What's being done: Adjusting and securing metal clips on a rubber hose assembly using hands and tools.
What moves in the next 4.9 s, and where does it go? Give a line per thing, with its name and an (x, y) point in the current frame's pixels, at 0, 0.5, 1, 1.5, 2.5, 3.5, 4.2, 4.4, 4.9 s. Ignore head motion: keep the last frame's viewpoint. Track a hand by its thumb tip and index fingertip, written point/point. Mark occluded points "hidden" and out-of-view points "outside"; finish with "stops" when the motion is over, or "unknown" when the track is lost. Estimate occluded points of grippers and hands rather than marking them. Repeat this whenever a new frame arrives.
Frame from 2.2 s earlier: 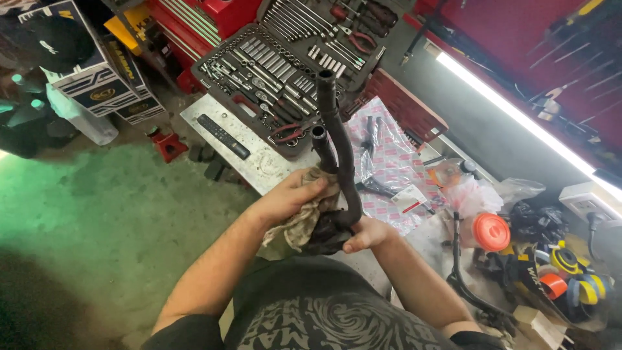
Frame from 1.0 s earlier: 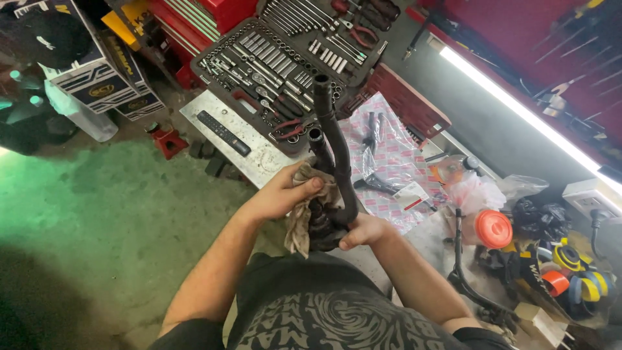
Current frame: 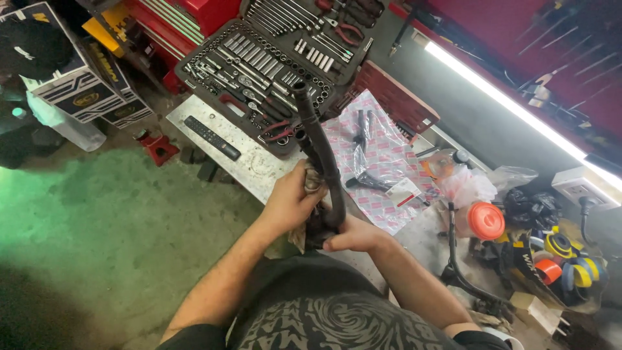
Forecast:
black rubber hose assembly: (329, 173) (338, 192) (339, 184) (329, 178) (324, 187) (319, 182) (301, 127) (305, 119) (304, 127)
dirty beige rag: (308, 190) (299, 227) (308, 210) (313, 190) (309, 199) (282, 215) (265, 115) (273, 111) (280, 121)
left hand: (326, 192)/(315, 176) (328, 210)/(339, 202) (332, 193)/(329, 187) (318, 196)/(309, 181) (322, 205)/(315, 191) (315, 199)/(321, 187) (280, 115)/(277, 120) (285, 113)/(276, 109) (286, 133)/(286, 125)
right hand: (319, 251)/(304, 222) (337, 274)/(314, 260) (336, 254)/(318, 234) (309, 247)/(302, 212) (311, 257)/(302, 236) (299, 253)/(291, 230) (250, 176)/(251, 165) (243, 166)/(249, 151) (245, 164)/(249, 158)

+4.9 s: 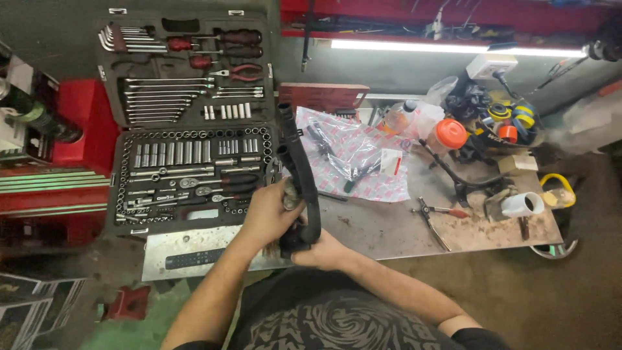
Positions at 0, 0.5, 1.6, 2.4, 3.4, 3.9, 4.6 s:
black rubber hose assembly: (306, 185) (302, 203) (417, 173) (440, 162) (417, 162) (446, 142) (456, 135)
dirty beige rag: (290, 198) (282, 240) (407, 184) (447, 203) (415, 186) (409, 192) (448, 182)
left hand: (306, 204)/(296, 197) (308, 220)/(312, 207) (405, 181)/(402, 171) (452, 184)/(428, 165) (422, 161)/(426, 165) (414, 206)/(408, 184) (463, 209)/(453, 183)
right hand: (290, 257)/(287, 248) (306, 270)/(297, 258) (394, 230)/(394, 217) (435, 239)/(407, 199) (429, 233)/(406, 200) (430, 209)/(414, 167) (436, 204)/(420, 179)

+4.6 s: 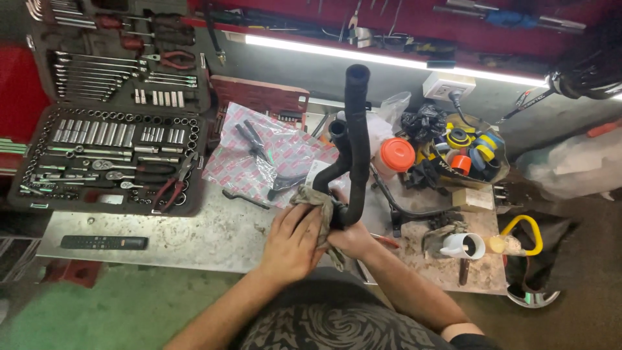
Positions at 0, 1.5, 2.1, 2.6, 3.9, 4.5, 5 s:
black rubber hose assembly: (358, 160) (365, 173) (399, 178) (398, 174) (335, 192) (378, 190) (381, 188)
dirty beige rag: (319, 212) (314, 237) (295, 240) (315, 227) (283, 238) (313, 239) (300, 233)
left hand: (329, 245)/(324, 214) (332, 214)/(328, 203) (294, 244)/(309, 220) (321, 261)/(315, 230) (267, 209)/(284, 212) (300, 221)/(287, 191) (308, 224)/(293, 197)
right hand: (321, 233)/(311, 202) (326, 259)/(317, 210) (322, 258)/(312, 196) (340, 266)/(313, 175) (318, 208)/(298, 183) (351, 223)/(333, 178) (338, 203)/(329, 178)

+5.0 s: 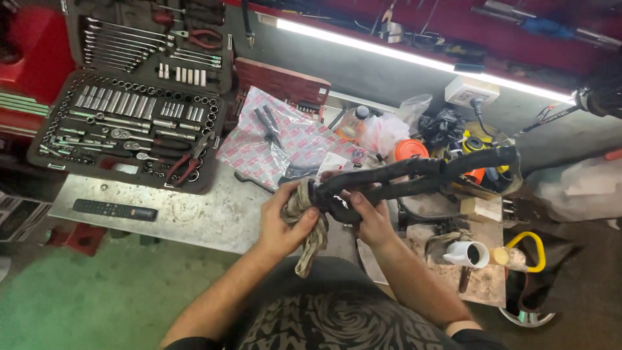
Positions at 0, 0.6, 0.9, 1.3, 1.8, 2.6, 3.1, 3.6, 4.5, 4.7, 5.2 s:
black rubber hose assembly: (394, 183) (390, 183) (390, 186) (404, 203) (397, 203) (327, 179) (295, 176) (301, 168) (318, 180) (319, 180) (342, 198)
dirty beige rag: (306, 222) (319, 218) (317, 235) (336, 189) (284, 222) (247, 202) stops
hose clamp pliers with orange-red handle: (349, 227) (349, 227) (349, 227) (349, 227) (349, 227) (349, 227) (349, 227) (349, 227) (364, 235) (364, 235) (339, 247)
left hand: (319, 210)/(306, 183) (324, 235)/(330, 220) (307, 248)/(305, 238) (331, 206)/(334, 172) (269, 209)/(271, 208) (311, 252)/(314, 227) (275, 251)/(291, 216) (264, 206)/(272, 205) (288, 225)/(291, 226) (293, 229)/(295, 230) (313, 233)/(298, 217)
right hand: (350, 193)/(342, 169) (369, 182)/(355, 171) (376, 195)/(372, 167) (374, 230)/(378, 188) (369, 237)/(371, 192) (331, 227)/(279, 187) (290, 211)/(256, 170) (298, 180)/(295, 164) (360, 255)/(368, 251) (364, 248)/(370, 249) (353, 269)/(330, 258)

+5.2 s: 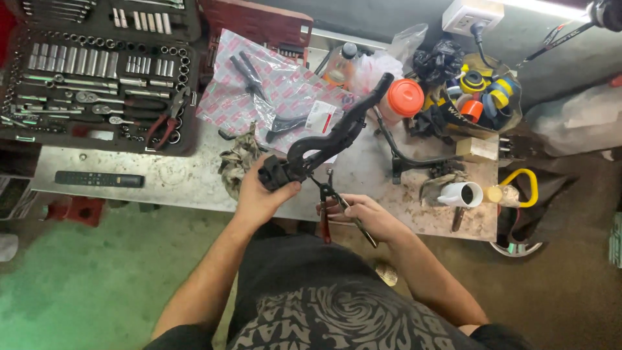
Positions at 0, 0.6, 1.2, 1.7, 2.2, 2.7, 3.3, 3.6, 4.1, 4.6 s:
black rubber hose assembly: (328, 144) (316, 139) (320, 145) (321, 148) (321, 149) (321, 128) (306, 117) (310, 128) (314, 135) (314, 132)
hose clamp pliers with orange-red handle: (328, 194) (320, 190) (319, 189) (321, 190) (322, 192) (323, 170) (319, 167) (322, 168) stops
left hand: (300, 182)/(284, 167) (290, 173)/(272, 157) (286, 179)/(277, 149) (288, 179)/(281, 149) (290, 174)/(281, 147) (290, 153)/(278, 128) (276, 149)/(265, 138) (277, 156)/(264, 134) (277, 159)/(268, 138) (281, 162)/(264, 143)
right hand: (344, 215)/(321, 206) (331, 209)/(334, 214) (331, 202)/(330, 210) (332, 201)/(330, 208) (314, 218)/(321, 212) (322, 187)/(328, 192) (320, 186)/(327, 193) (321, 189)/(327, 200) (326, 175)/(328, 188) (329, 182)/(340, 204)

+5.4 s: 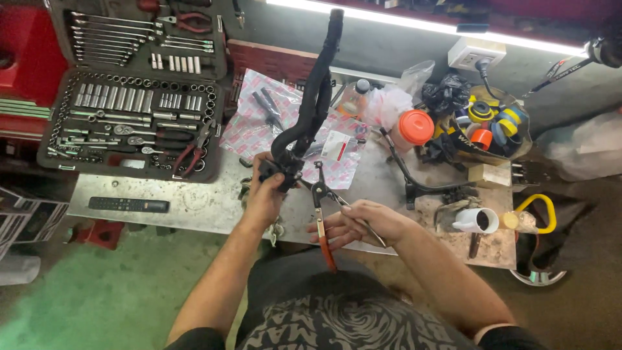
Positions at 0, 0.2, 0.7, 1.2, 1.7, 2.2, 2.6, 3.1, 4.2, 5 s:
black rubber hose assembly: (305, 122) (314, 116) (323, 119) (326, 126) (329, 127) (329, 125) (331, 122) (328, 122) (292, 107) (279, 95)
hose clamp pliers with orange-red handle: (320, 192) (312, 191) (320, 194) (339, 171) (336, 173) (337, 172) (337, 174) (337, 174) (301, 159) (287, 148)
left hand: (283, 169)/(272, 155) (286, 169)/(274, 152) (285, 175)/(275, 156) (295, 174)/(280, 160) (304, 174)/(287, 160) (306, 175)/(286, 160) (307, 177)/(288, 163) (303, 177)/(285, 165) (269, 161)/(253, 153) (257, 147)/(241, 137)
right hand: (341, 210)/(363, 233) (337, 212)/(360, 234) (336, 212)/(358, 239) (351, 199)/(366, 197) (349, 197)/(363, 199) (350, 195)/(364, 195) (348, 200)/(361, 197) (347, 197)/(359, 193) (317, 189)/(322, 176) (299, 178)/(306, 166)

